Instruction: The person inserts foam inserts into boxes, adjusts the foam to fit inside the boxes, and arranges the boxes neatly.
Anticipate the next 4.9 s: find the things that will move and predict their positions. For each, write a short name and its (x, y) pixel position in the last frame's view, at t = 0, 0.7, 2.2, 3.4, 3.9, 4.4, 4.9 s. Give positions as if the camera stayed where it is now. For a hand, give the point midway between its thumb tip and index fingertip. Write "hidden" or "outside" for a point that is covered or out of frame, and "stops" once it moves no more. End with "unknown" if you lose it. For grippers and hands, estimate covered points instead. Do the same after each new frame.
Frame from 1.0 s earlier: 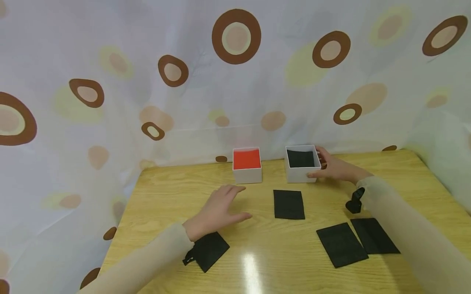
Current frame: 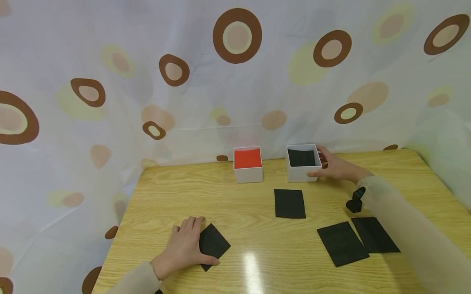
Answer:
black foam square: (210, 246) (210, 238) (211, 231) (268, 174) (293, 156) (304, 156) (304, 154)
left hand: (219, 234) (216, 233) (213, 229) (264, 179) (287, 162) (301, 159) (302, 158)

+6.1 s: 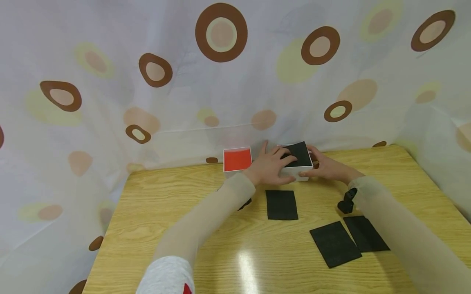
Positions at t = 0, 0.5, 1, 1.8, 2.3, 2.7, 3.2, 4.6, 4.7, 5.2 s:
left hand: (299, 167) (309, 164) (308, 165) (310, 165) (309, 171) (301, 161) (301, 161) (279, 200) stops

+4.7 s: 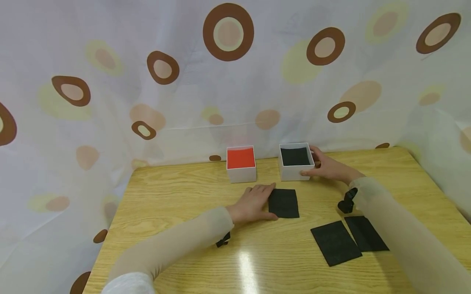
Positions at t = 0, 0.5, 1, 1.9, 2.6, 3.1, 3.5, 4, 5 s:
black foam square: (283, 203) (281, 203) (286, 198) (290, 153) (297, 154) stops
left hand: (281, 198) (279, 199) (283, 195) (286, 153) (294, 155) (298, 157) (302, 166) (305, 162) (303, 161)

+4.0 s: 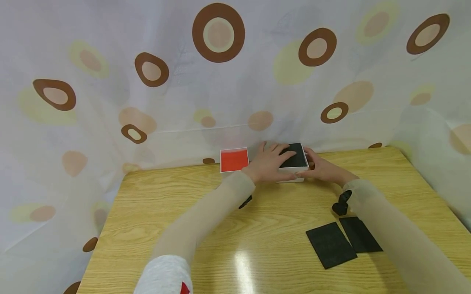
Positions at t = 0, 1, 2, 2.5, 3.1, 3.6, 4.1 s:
left hand: (299, 163) (297, 162) (300, 170) (305, 168) (291, 166) (291, 170) (300, 173)

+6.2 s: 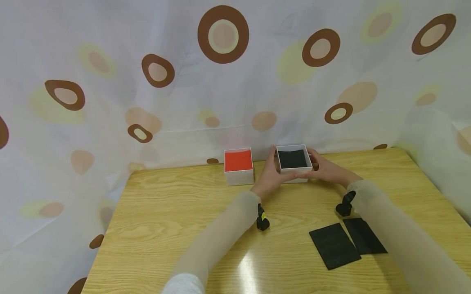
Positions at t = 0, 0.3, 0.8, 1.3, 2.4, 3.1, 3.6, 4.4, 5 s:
black foam square: (365, 236) (365, 236) (365, 236) (365, 236) (365, 236) (371, 232) (371, 233) (359, 206) (323, 169)
right hand: (303, 160) (302, 161) (303, 161) (315, 162) (370, 228) (374, 227) (379, 231) (371, 207) (337, 170)

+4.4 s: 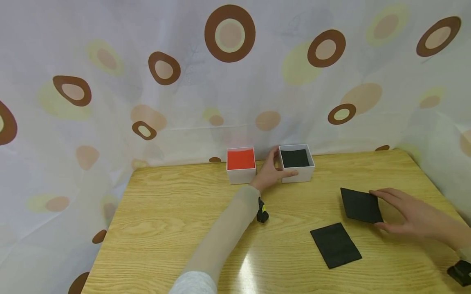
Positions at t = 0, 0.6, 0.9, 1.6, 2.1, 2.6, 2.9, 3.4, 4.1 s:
black foam square: (361, 206) (326, 169) (311, 158) (297, 155) (296, 156) stops
right hand: (373, 208) (340, 171) (324, 160) (307, 159) (309, 157) (306, 163) (295, 170) (298, 167) (304, 164)

